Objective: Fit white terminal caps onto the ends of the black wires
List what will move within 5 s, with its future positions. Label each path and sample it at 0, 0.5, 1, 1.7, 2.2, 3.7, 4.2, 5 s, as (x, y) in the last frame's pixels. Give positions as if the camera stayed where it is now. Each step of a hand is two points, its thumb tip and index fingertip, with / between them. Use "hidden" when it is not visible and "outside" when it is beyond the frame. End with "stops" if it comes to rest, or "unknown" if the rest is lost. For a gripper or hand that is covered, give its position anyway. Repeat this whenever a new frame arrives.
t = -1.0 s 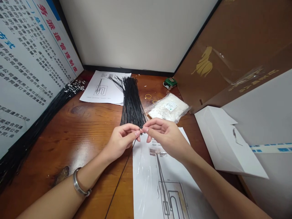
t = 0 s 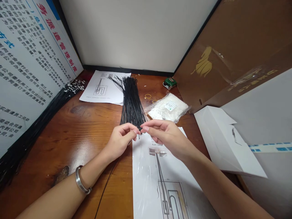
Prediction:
thin black wire: (111, 173) (112, 173) (113, 173) (114, 173) (114, 173) (112, 173) (114, 173) (117, 173)
right hand: (142, 128)/(140, 129) (141, 129)/(141, 128) (142, 129)/(140, 132) (143, 129)/(143, 131) (143, 130)/(143, 132) (143, 131)/(145, 134) stops

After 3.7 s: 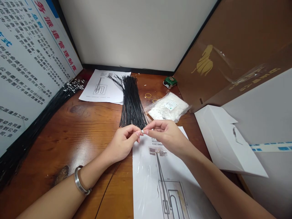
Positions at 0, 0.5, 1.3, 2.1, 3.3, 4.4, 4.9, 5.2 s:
thin black wire: hidden hidden hidden hidden hidden hidden (139, 127) (135, 138)
small white terminal cap: hidden hidden hidden hidden hidden hidden (143, 124) (131, 160)
left hand: (142, 132)/(141, 138) (142, 131)/(141, 139) (141, 131)/(141, 136) (141, 130)/(140, 135) (64, 94)/(63, 92) (139, 136)/(140, 140) (142, 131)/(139, 141) (138, 121)/(137, 130)
right hand: (143, 131)/(145, 133) (143, 131)/(144, 135) (143, 131)/(144, 134) (143, 129)/(143, 133) (170, 118)/(164, 115) (169, 112)/(165, 114) (145, 127)/(142, 128) (135, 161)/(131, 168)

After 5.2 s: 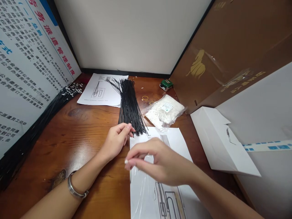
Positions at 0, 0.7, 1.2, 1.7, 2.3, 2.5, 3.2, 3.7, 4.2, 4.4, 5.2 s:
thin black wire: (131, 140) (133, 154) (123, 160) (125, 172) (121, 171) (121, 171) (122, 173) (119, 172) (118, 173) (117, 173) (116, 173)
small white terminal cap: (126, 162) (136, 130) (131, 141) (130, 141) (138, 128) (139, 127) (136, 128) (137, 128) stops
left hand: (134, 124)/(134, 132) (137, 136)/(133, 150) (133, 132)/(131, 140) (132, 126)/(133, 134) (134, 127)/(136, 131) (135, 129)/(138, 132) (138, 131)/(138, 133) (137, 131)/(138, 134) (137, 132)/(136, 138) (137, 132)/(137, 138) (136, 130)/(139, 134)
right hand: (130, 162)/(127, 170) (138, 131)/(134, 133) (134, 141)/(130, 147) (135, 142)/(129, 147) (139, 130)/(137, 133) (139, 127)/(138, 131) (138, 129)/(134, 132) (139, 129)/(136, 132) (140, 130)/(136, 134) (140, 130)/(137, 133) (140, 131)/(136, 129)

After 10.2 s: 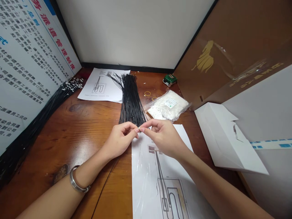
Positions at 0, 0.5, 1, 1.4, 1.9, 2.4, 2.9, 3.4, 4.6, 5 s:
thin black wire: (110, 172) (112, 172) (113, 172) (114, 173) (116, 173) (116, 172) (117, 172) (118, 173) (116, 173) (115, 174)
right hand: (141, 129)/(140, 133) (142, 129)/(143, 132) (141, 128)/(142, 131) (141, 130)/(141, 132) (142, 129)/(143, 131) (142, 129)/(143, 131) (142, 130)/(142, 132) (144, 128)/(143, 131) (143, 132)/(143, 134) (145, 133)/(144, 136)

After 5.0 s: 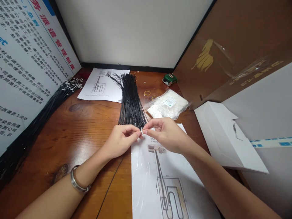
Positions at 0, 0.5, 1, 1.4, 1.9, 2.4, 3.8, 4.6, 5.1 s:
thin black wire: (115, 173) (110, 172) (108, 171) (113, 172) (112, 172) (108, 172) (115, 172) stops
left hand: (141, 133)/(142, 138) (141, 131)/(140, 133) (140, 130)/(140, 133) (140, 129)/(140, 131) (140, 129)/(140, 133) (140, 129)/(140, 132) (139, 130)/(142, 134) (140, 128)/(141, 130) (141, 129)/(139, 131)
right hand: (145, 133)/(144, 135) (143, 128)/(143, 131) (141, 128)/(142, 132) (141, 126)/(142, 129) (141, 128)/(142, 131) (141, 128)/(141, 130) (143, 128)/(139, 131) (141, 126)/(141, 128) (140, 127)/(141, 130)

